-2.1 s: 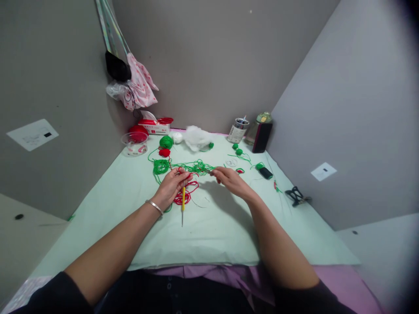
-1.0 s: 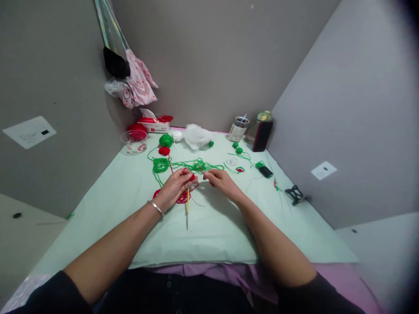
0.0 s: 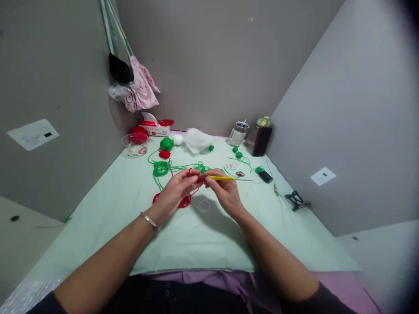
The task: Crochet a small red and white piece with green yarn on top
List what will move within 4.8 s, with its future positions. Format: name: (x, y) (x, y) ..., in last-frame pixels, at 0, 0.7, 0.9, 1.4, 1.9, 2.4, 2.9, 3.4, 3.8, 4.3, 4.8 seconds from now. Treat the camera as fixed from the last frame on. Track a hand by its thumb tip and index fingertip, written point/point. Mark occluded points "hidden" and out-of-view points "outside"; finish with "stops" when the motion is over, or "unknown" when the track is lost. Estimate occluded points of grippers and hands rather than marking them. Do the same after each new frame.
yellow-handled crochet hook: (223, 179) (232, 209) (233, 210) (237, 213) (231, 218) (236, 213) (237, 218) (232, 230) (252, 217) (242, 227) (242, 226)
small red crochet piece: (200, 179) (197, 196) (199, 197) (202, 202) (207, 206) (210, 210) (209, 211) (207, 210) (230, 207) (218, 217) (293, 244)
loose red yarn: (183, 201) (183, 201) (183, 201) (183, 201) (183, 201) (183, 201) (183, 201) (183, 201) (179, 193) (165, 200) (138, 196)
left hand: (200, 175)/(200, 173) (207, 201)/(205, 188) (204, 199)/(207, 186) (206, 203)/(208, 191) (211, 209)/(206, 185) (211, 205)/(206, 186) (212, 207)/(208, 191) (211, 210)/(207, 192) (191, 193)/(189, 190) (210, 220)/(207, 218) unknown
right hand: (206, 177)/(200, 176) (209, 199)/(203, 195) (212, 201)/(206, 198) (214, 204)/(209, 201) (208, 208)/(209, 206) (213, 206)/(217, 205) (224, 207)/(217, 207) (211, 213)/(209, 209) (232, 205)/(236, 205) (220, 215)/(222, 216) (297, 239)/(293, 246)

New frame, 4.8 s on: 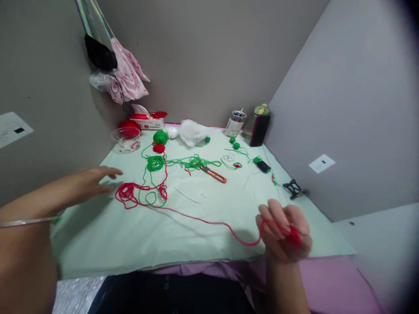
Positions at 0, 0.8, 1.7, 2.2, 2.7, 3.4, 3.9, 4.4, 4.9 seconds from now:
yellow-handled crochet hook: (240, 219) (241, 216) (220, 214) (227, 230) (232, 223) (238, 232) (245, 236) (234, 257) (242, 218)
small red crochet piece: (293, 235) (228, 227) (201, 220) (211, 249) (211, 235) (208, 221) (213, 226) (207, 219) (209, 225)
white yarn strand: hidden (197, 175) (199, 208) (206, 220) (199, 204) (198, 202) (201, 205) (202, 201) (201, 205)
right hand: (298, 231)/(292, 237) (228, 220)/(226, 219) (198, 211)/(198, 210) (207, 237)/(205, 238) (207, 227)/(208, 225) (209, 214)/(208, 216) (214, 222)/(215, 220) (214, 225)/(210, 216) (220, 216)/(218, 215)

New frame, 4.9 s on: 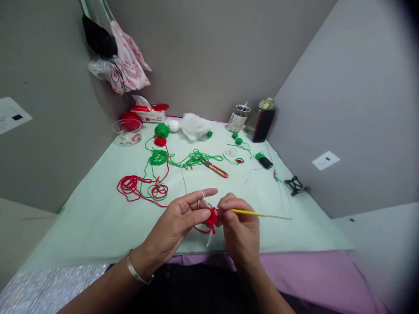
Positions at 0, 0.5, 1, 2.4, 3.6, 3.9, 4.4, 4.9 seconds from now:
yellow-handled crochet hook: (245, 212) (247, 210) (246, 204) (250, 201) (255, 235) (253, 223) (248, 202) (253, 203)
small red crochet piece: (211, 218) (203, 210) (206, 215) (209, 208) (210, 212) (212, 211) (217, 211) (218, 219)
left hand: (216, 209)/(218, 189) (208, 201)/(209, 184) (212, 207)/(211, 187) (212, 205)/(212, 188) (215, 209)/(210, 185) (216, 210)/(211, 187) (204, 200)/(213, 185) (207, 198)/(216, 187)
right hand: (222, 210)/(220, 209) (228, 205)/(222, 202) (229, 201)/(221, 205) (235, 197)/(226, 201) (225, 218)/(215, 214) (227, 209)/(217, 209) (236, 199)/(228, 204) (235, 206)/(227, 211)

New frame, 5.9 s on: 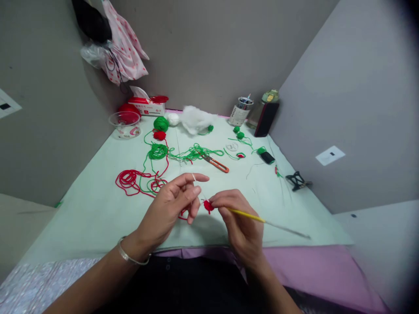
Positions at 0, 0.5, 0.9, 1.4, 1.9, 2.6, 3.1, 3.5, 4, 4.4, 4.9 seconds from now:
yellow-handled crochet hook: (247, 215) (240, 247) (258, 224) (247, 220) (246, 207) (261, 206) (255, 226) (254, 205) (249, 245) (237, 251) (246, 215)
small red crochet piece: (208, 206) (209, 201) (207, 207) (211, 207) (213, 209) (208, 209) (212, 206) (213, 222) (206, 205) (211, 206) (213, 208)
white yarn strand: (195, 181) (197, 189) (197, 185) (202, 189) (205, 192) (203, 192) (202, 188) (207, 195) (203, 191) (207, 193) (203, 190)
left hand: (204, 186)/(210, 178) (213, 199)/(209, 177) (214, 203)/(212, 178) (217, 202)/(214, 180) (217, 204)/(217, 185) (212, 204)/(215, 188) (219, 212)/(215, 181) (211, 212)/(222, 194) (210, 204)/(216, 187) (216, 205)/(216, 185) (217, 203)/(214, 182)
right hand: (220, 206)/(210, 208) (212, 216)/(208, 203) (227, 211)/(218, 204) (217, 207)/(209, 199) (225, 200)/(217, 199) (237, 202)/(225, 204) (225, 210)/(215, 207) (235, 207)/(224, 213) (219, 220)/(208, 214) (215, 216)/(207, 207) (217, 206)/(209, 199)

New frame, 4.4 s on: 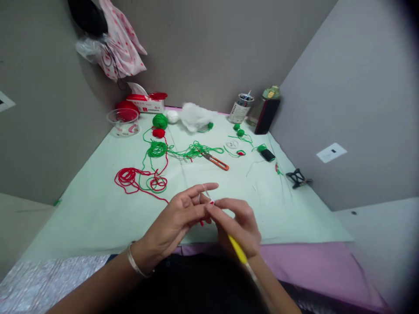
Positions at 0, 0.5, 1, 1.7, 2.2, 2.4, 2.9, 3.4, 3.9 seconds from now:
yellow-handled crochet hook: (237, 249) (247, 213) (249, 202) (260, 201) (255, 229) (225, 247) (250, 209) (249, 204) (248, 192)
right hand: (215, 213)/(207, 205) (217, 203)/(209, 197) (228, 195)/(218, 197) (236, 199)/(224, 203) (223, 213)/(211, 208) (214, 212)/(204, 204) (220, 202)/(211, 198) (228, 196)/(219, 197) (234, 190)/(224, 195)

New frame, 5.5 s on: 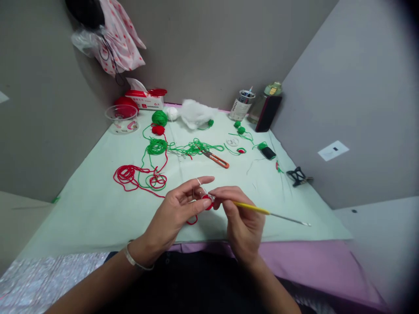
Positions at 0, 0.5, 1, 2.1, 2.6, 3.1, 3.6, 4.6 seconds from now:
yellow-handled crochet hook: (251, 208) (250, 194) (248, 191) (266, 208) (224, 236) (245, 224) (245, 197) (238, 205)
white yarn strand: (201, 186) (203, 188) (202, 186) (198, 183) (206, 186) (210, 186) (200, 184) (197, 182)
left hand: (215, 200)/(214, 179) (213, 195)/(213, 180) (213, 198)/(213, 181) (212, 194)/(212, 178) (216, 195)/(216, 179) (216, 193)/(217, 181) (215, 197)/(212, 178) (213, 198)/(207, 173)
right hand: (222, 199)/(212, 196) (230, 190)/(220, 192) (231, 189)/(222, 191) (236, 198)/(223, 198) (210, 206)/(206, 196) (220, 200)/(214, 194) (222, 192)/(215, 190) (211, 197)/(209, 196)

